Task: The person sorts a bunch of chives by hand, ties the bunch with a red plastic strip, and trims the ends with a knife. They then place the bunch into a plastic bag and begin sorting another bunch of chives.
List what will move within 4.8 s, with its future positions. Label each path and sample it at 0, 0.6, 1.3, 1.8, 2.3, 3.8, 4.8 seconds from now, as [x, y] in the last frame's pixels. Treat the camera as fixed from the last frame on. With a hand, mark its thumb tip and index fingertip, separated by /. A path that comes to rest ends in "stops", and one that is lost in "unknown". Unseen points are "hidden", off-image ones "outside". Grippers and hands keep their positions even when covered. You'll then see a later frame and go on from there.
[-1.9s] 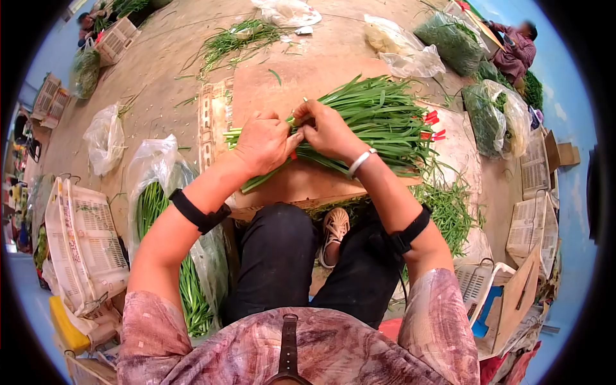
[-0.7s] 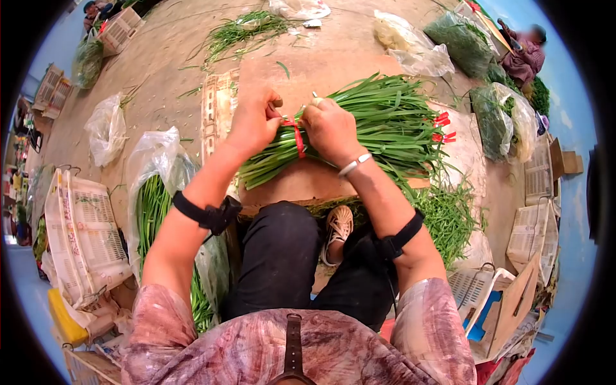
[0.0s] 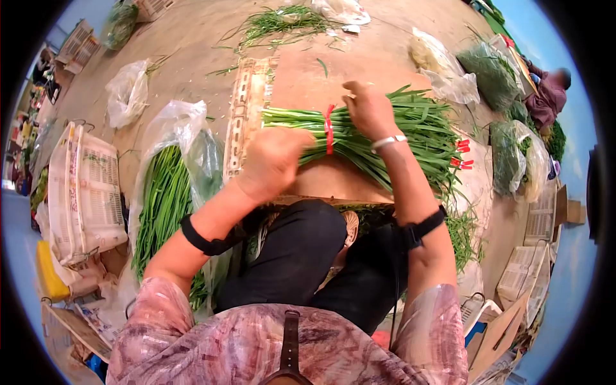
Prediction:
thick bunch of green chives: [364, 137] [363, 137] [363, 137] [357, 137] [355, 137] [353, 123] [302, 112]
red plastic strip: [329, 130] [329, 130] [329, 130] [327, 131] [330, 137] [336, 141] [346, 116]
left hand: [296, 144]/[309, 138] [281, 136]/[291, 119] [267, 142]/[274, 135] [235, 139]/[230, 127] [304, 180]/[307, 179] [365, 162]/[401, 111] [361, 163]/[388, 117]
right hand: [344, 97]/[348, 86] [358, 118]/[358, 111] [356, 120]/[357, 114] [337, 121]/[332, 112] [303, 126]/[320, 99] [388, 268]/[384, 277] [407, 284]/[403, 282]

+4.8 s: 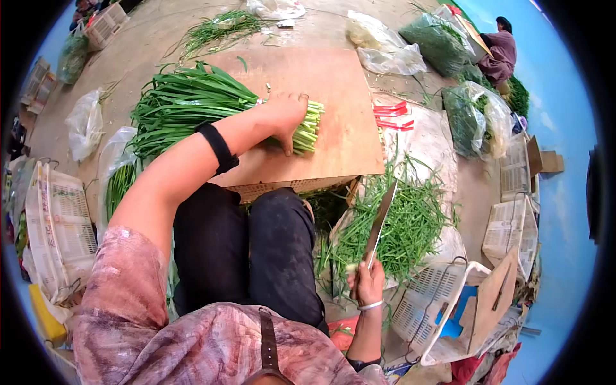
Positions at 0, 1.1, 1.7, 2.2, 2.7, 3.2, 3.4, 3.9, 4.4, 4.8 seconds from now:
thick bunch of green chives: [219, 108] [213, 109] [220, 110] [216, 105] [237, 112] [231, 115] [233, 131] outside outside outside
red plastic strip: [264, 102] [269, 107] [262, 108] [259, 107] [249, 127] [234, 107] [238, 108] outside hidden hidden
knife with wooden handle: [379, 226] [327, 123] [318, 122] [343, 135] [367, 239] [374, 246] [373, 241] stops
left hand: [285, 144]/[305, 93] [284, 138]/[297, 114] [288, 139]/[298, 118] [290, 133]/[297, 109] [287, 140]/[312, 90] [247, 120]/[270, 92] [258, 128]/[277, 88] outside outside [416, 375]/[437, 363]
right hand: [363, 259]/[360, 258] [301, 158]/[307, 165] [300, 153]/[303, 155] [333, 149]/[333, 154] [360, 243]/[362, 246] [369, 263]/[369, 266] [407, 297]/[420, 292] outside unknown

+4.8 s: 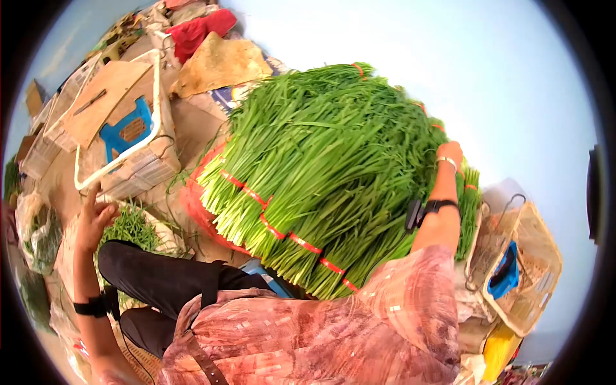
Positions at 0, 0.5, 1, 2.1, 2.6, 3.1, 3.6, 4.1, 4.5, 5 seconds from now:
red plastic strip: [84, 347] [84, 347] [84, 347] [85, 340] [64, 340] outside outside outside outside outside
left hand: [110, 203]/[98, 182] [89, 295]/[82, 284] outside outside outside outside outside outside outside outside
right hand: [448, 139]/[450, 141] [176, 141]/[171, 131] [83, 351]/[86, 344] [81, 342]/[85, 342] unknown

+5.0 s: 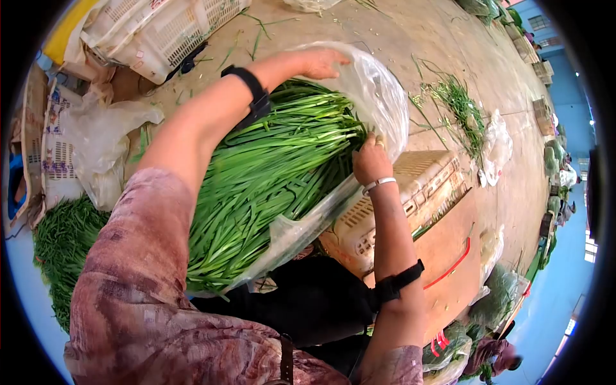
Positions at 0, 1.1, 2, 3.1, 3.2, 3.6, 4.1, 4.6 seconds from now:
loose bunch of green chives: hidden [273, 137] [282, 145] [290, 133] [289, 136] [289, 136] [286, 131] [258, 166]
large clear plastic bag of chives: [284, 173] [274, 177] [279, 180] [274, 179] [274, 178] [274, 179] [275, 173] [271, 181]
left hand: [335, 72]/[350, 58] [318, 137]/[322, 103] [322, 141]/[326, 119] [321, 122]/[333, 109] [322, 126]/[333, 112] [326, 123]/[334, 111] [322, 112]/[324, 93] [320, 187]/[341, 146]
right hand: [365, 148]/[371, 131] [362, 152]/[371, 146] [368, 152]/[375, 146] [378, 144]/[383, 140] [376, 147]/[382, 141] [377, 148]/[381, 140] [364, 145]/[373, 134] [336, 161]/[345, 147]

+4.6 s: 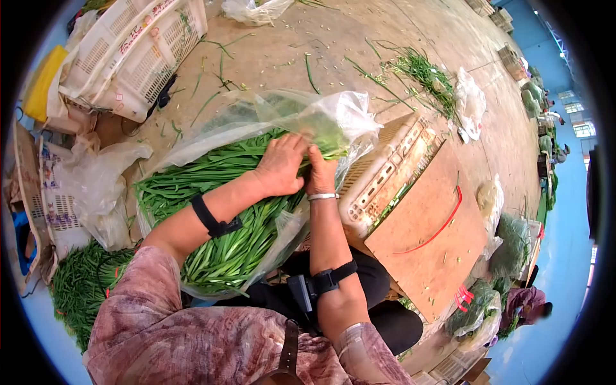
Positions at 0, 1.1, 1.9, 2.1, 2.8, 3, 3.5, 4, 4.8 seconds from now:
loose bunch of green chives: [245, 164] [270, 163] [269, 175] [262, 177] [436, 361] outside outside [401, 374] [383, 373]
left hand: [302, 169]/[310, 129] [310, 112]/[315, 98] [297, 143]/[296, 113] [296, 161]/[296, 134] [301, 161]/[305, 128] [401, 230]/[415, 186] outside [405, 372]/outside outside/[357, 381]
right hand: [308, 142]/[315, 131] [320, 144]/[326, 137] [321, 154]/[332, 147] [301, 157]/[315, 148] outside/[522, 367] unknown

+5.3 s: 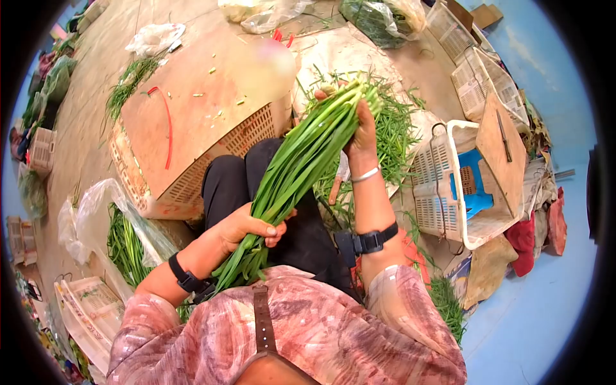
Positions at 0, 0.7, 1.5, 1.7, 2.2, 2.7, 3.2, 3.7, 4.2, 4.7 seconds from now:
loose bunch of green chives: [294, 171] [258, 165] [253, 173] [254, 170] [249, 170] [244, 174] [243, 172] [242, 172] [240, 173] [223, 186]
left hand: [270, 226]/[291, 210] [248, 202]/[257, 185] [237, 200]/[248, 187] [234, 200]/[247, 185] [221, 208]/[237, 194] [214, 213]/[228, 200] [213, 213]/[226, 199] [212, 213]/[226, 199] [213, 214]/[226, 201] [207, 234]/[213, 221]
right hand: [359, 97]/[339, 85] [380, 140]/[368, 127] [338, 170]/[333, 168] [326, 149]/[318, 149] [390, 144]/[400, 139] [319, 147]/[317, 145] [380, 121]/[390, 120] [349, 119]/[350, 116] [314, 149]/[311, 146] [324, 155]/[322, 155]

